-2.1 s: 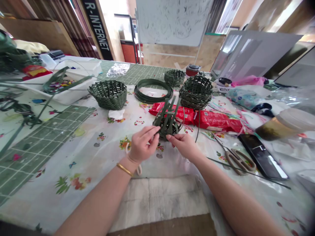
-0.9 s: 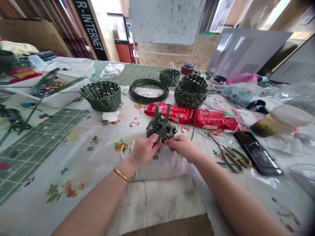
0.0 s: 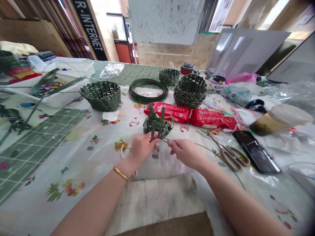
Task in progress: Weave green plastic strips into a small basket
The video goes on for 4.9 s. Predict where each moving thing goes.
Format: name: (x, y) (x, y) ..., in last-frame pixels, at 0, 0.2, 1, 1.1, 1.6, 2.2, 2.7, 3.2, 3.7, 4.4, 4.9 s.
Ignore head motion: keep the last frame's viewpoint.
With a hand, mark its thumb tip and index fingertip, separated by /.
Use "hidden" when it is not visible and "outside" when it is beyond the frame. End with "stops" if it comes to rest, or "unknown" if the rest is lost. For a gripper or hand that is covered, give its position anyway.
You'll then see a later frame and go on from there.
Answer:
partly woven small green basket with loose strip ends: (157, 126) (157, 126) (162, 135) (162, 135) (162, 131) (163, 129) (162, 130) (160, 128) stops
left hand: (158, 139)/(159, 136) (158, 139)/(159, 136) (164, 149)/(164, 149) (165, 150)/(165, 150) (164, 143)/(164, 143) (167, 143)/(167, 145) (168, 140)/(167, 145) (164, 140)/(166, 138) (163, 136)/(163, 136) (162, 136)/(162, 136) (162, 134)/(161, 135)
right hand: (168, 141)/(171, 154) (167, 138)/(165, 141) (173, 149)/(167, 147) (174, 148)/(168, 147) (169, 143)/(166, 145) (166, 139)/(173, 149) (168, 137)/(174, 149) (165, 143)/(168, 146) (165, 141)/(174, 147) (166, 146)/(170, 150) (166, 147)/(168, 149)

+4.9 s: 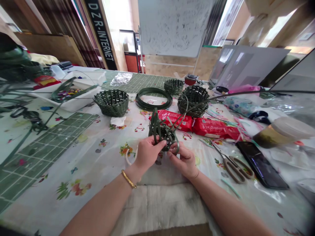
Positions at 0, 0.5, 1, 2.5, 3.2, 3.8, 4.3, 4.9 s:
left hand: (166, 141)/(165, 141) (165, 142)/(164, 143) (166, 141)/(165, 142) (167, 141)/(168, 141) (164, 140)/(164, 139) (163, 146)/(163, 132) (159, 146)/(164, 139) (161, 145)/(164, 137)
right hand: (170, 153)/(171, 156) (167, 156)/(167, 160) (169, 154)/(168, 158) (173, 143)/(173, 141) (172, 145)/(176, 146) (172, 147)/(173, 134) (171, 145)/(173, 135) (170, 148)/(171, 135)

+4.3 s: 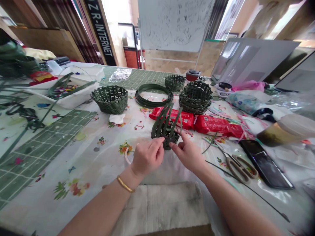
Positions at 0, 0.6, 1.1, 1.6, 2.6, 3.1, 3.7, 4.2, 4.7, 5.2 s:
right hand: (172, 144)/(174, 134) (171, 147)/(173, 133) (172, 145)/(172, 133) (173, 145)/(172, 131) (182, 148)/(181, 152) (175, 143)/(175, 145) (172, 150)/(168, 150) (175, 148)/(178, 144) (178, 149)/(182, 148) (181, 147)/(177, 140)

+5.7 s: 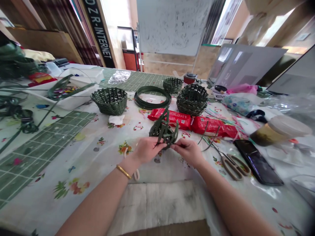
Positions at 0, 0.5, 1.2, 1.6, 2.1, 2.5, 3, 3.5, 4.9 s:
partly woven small green basket with loose strip ends: (163, 133) (164, 137) (165, 145) (168, 145) (168, 147) (167, 142) (168, 144) (169, 142) (167, 132)
left hand: (165, 145)/(165, 146) (165, 140)/(164, 142) (165, 147)/(159, 127) (170, 165)/(170, 136) (171, 163)/(169, 140) (165, 162)/(156, 127) (167, 164)/(162, 133) (166, 160)/(159, 130) (162, 148)/(166, 140)
right hand: (171, 147)/(176, 151) (171, 144)/(180, 151) (176, 142)/(185, 152) (177, 140)/(186, 150) (176, 143)/(186, 152) (181, 142)/(190, 152) (184, 141)/(193, 150) (184, 139)/(192, 148) (172, 148)/(179, 155)

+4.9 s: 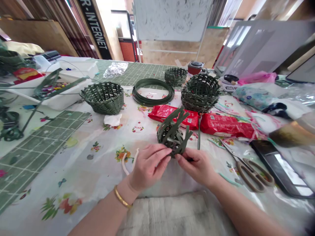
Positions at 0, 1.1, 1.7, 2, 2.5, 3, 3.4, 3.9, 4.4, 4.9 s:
partly woven small green basket with loose strip ends: (172, 136) (162, 139) (163, 142) (165, 144) (173, 147) (175, 146) (171, 145) (166, 139) stops
left hand: (166, 158)/(171, 150) (172, 159)/(170, 157) (171, 158)/(168, 157) (173, 162)/(171, 160) (175, 168)/(174, 171) (179, 169)/(176, 171) (178, 166)/(175, 165) (170, 158)/(168, 157) (171, 159)/(168, 157) (166, 149)/(167, 151)
right hand: (178, 156)/(187, 164) (180, 161)/(181, 163) (180, 156)/(181, 158) (181, 159)/(178, 158) (182, 176)/(181, 176) (178, 170)/(180, 161) (184, 154)/(194, 149) (183, 160)/(180, 159) (178, 165)/(181, 164) (175, 155)/(178, 166)

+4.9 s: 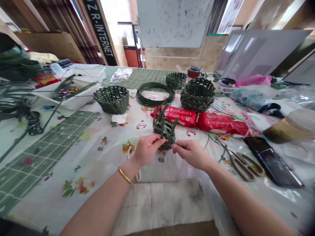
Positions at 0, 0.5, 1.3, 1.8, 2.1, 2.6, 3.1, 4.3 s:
partly woven small green basket with loose strip ends: (164, 132) (164, 141) (163, 131) (161, 131) (162, 133) (148, 125) (165, 134) (165, 134)
left hand: (165, 140)/(166, 143) (164, 139)/(164, 145) (168, 145)/(164, 148) (165, 147)/(165, 150) (167, 150)/(165, 152) (155, 136)/(154, 135) (170, 153)/(169, 154) (168, 151)/(165, 150)
right hand: (173, 146)/(175, 155) (176, 147)/(178, 151) (170, 150)/(173, 158) (173, 148)/(171, 152) (181, 149)/(179, 151) (169, 159)/(170, 166) (178, 146)/(174, 144) (173, 149)/(177, 151)

